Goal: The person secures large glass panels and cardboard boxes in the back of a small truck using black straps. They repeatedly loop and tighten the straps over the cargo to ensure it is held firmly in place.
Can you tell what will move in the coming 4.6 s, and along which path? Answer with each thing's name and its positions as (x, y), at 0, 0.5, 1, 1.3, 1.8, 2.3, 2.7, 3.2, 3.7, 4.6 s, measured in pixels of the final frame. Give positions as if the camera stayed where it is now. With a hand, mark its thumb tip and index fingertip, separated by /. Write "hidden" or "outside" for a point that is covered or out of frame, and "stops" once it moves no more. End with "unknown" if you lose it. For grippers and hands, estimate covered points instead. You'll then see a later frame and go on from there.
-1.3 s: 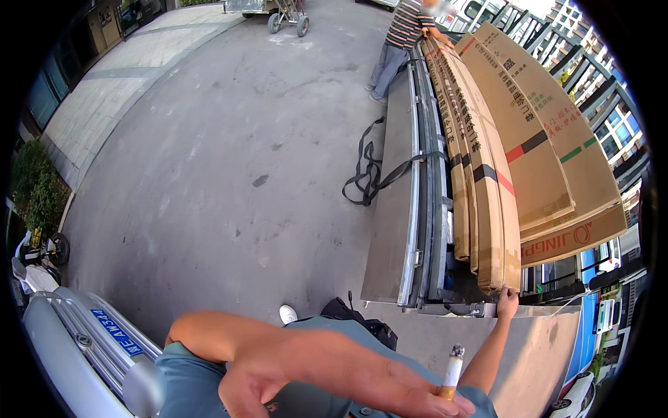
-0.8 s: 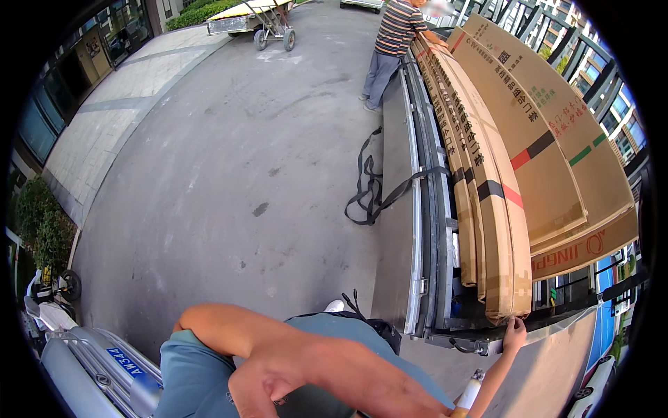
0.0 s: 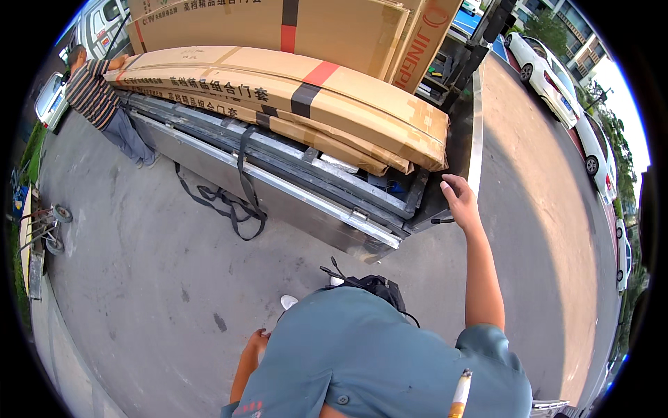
long cardboard box with red and black stripe: (266, 77) (271, 76) (269, 78) (257, 83) (254, 72) (277, 64) (299, 56) (313, 59) (314, 46) (273, 24)
left hand: (273, 333)/(264, 329) (254, 284)/(247, 278) (303, 244)/(296, 239) (317, 172)/(309, 176) (331, 109)/(327, 128) (332, 109)/(325, 126) (327, 120)/(325, 131) (314, 119)/(316, 124) (322, 114)/(322, 116) (260, 64)/(261, 72)
right hand: (441, 183)/(442, 177) (431, 130)/(443, 131) (441, 119)/(431, 131) (451, 118)/(440, 129) (455, 131)/(442, 141) (455, 139)/(444, 149) (449, 144)/(438, 157) (452, 134)/(435, 147) (453, 126)/(439, 136) (428, 78)/(406, 87)

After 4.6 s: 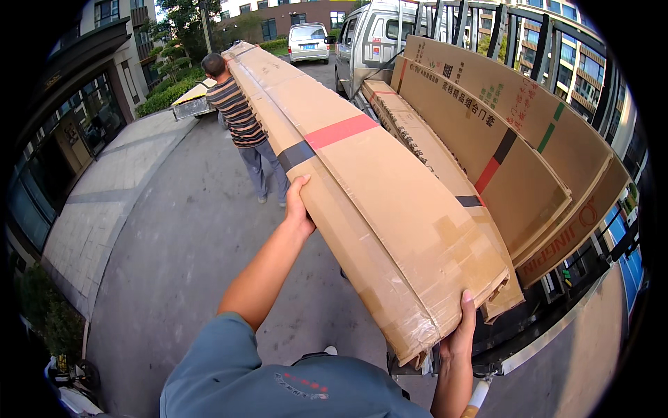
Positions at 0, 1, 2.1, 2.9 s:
long cardboard box with red and black stripe: (329, 141) (313, 111) (224, 45) (224, 45)
left hand: (307, 174)/(325, 176) (307, 129)/(311, 137) (282, 397)/(279, 398) (250, 324)/(254, 320)
right hand: (469, 293)/(455, 282) (444, 174)/(430, 178) (349, 267)/(339, 264) (199, 242)/(173, 250)

